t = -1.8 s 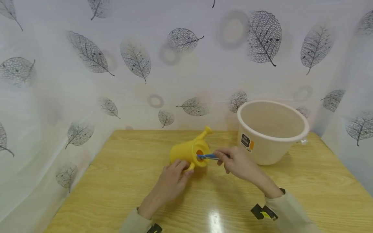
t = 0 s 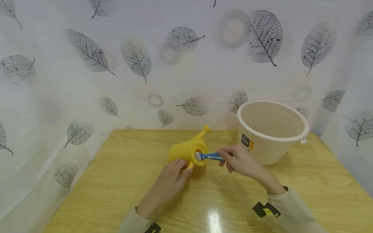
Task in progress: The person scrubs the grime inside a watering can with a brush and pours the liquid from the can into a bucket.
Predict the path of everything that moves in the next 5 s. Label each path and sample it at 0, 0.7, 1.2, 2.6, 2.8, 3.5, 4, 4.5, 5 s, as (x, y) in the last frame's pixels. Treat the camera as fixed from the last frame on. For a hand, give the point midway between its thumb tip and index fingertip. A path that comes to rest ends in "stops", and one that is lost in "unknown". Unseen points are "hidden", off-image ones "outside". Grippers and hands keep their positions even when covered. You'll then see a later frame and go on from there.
blue-handled brush: (205, 156) (205, 155) (203, 152) (203, 147) (204, 148) (204, 147) (204, 146) (206, 144) (206, 142)
left hand: (190, 172) (190, 172) (190, 170) (184, 167) stops
right hand: (216, 155) (216, 156) (212, 153) (212, 149) (213, 149) (213, 149) (211, 146) (213, 141) (212, 138)

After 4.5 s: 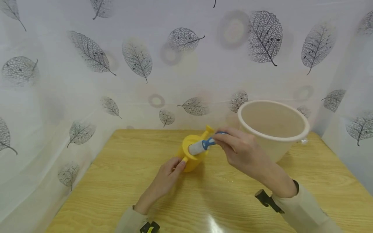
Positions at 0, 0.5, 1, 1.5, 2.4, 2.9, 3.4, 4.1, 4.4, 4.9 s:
yellow watering can: (192, 153) (192, 154) (187, 152) (182, 152) (180, 153) stops
blue-handled brush: (206, 144) (206, 142) (212, 138) (220, 135) (226, 154) (227, 159) (227, 165) (222, 173) stops
left hand: (185, 165) (185, 166) (180, 162) (172, 160) stops
right hand: (213, 141) (212, 137) (220, 134) (231, 136) (236, 163) (236, 169) (231, 180) (224, 194) stops

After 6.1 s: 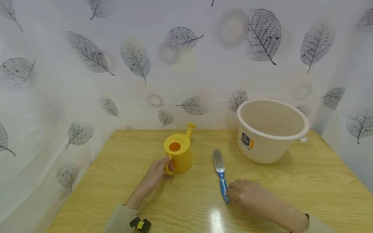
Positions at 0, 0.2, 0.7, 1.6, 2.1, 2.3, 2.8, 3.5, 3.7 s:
yellow watering can: (178, 153) (178, 153) (178, 153) (178, 153) (178, 153) (178, 152) (182, 151) (191, 133) (193, 129)
left hand: (170, 162) (169, 163) (169, 162) (168, 162) (168, 163) (169, 162) (173, 158) (183, 142) (187, 138)
right hand: (230, 198) (231, 186) (274, 145) (301, 109) (304, 118) (306, 118) (301, 114) stops

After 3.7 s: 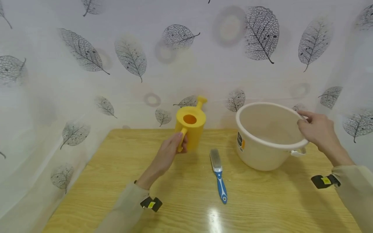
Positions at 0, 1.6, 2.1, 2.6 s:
yellow watering can: (190, 129) (206, 126) (216, 117) (226, 111)
left hand: (184, 138) (199, 136) (210, 129) (220, 124)

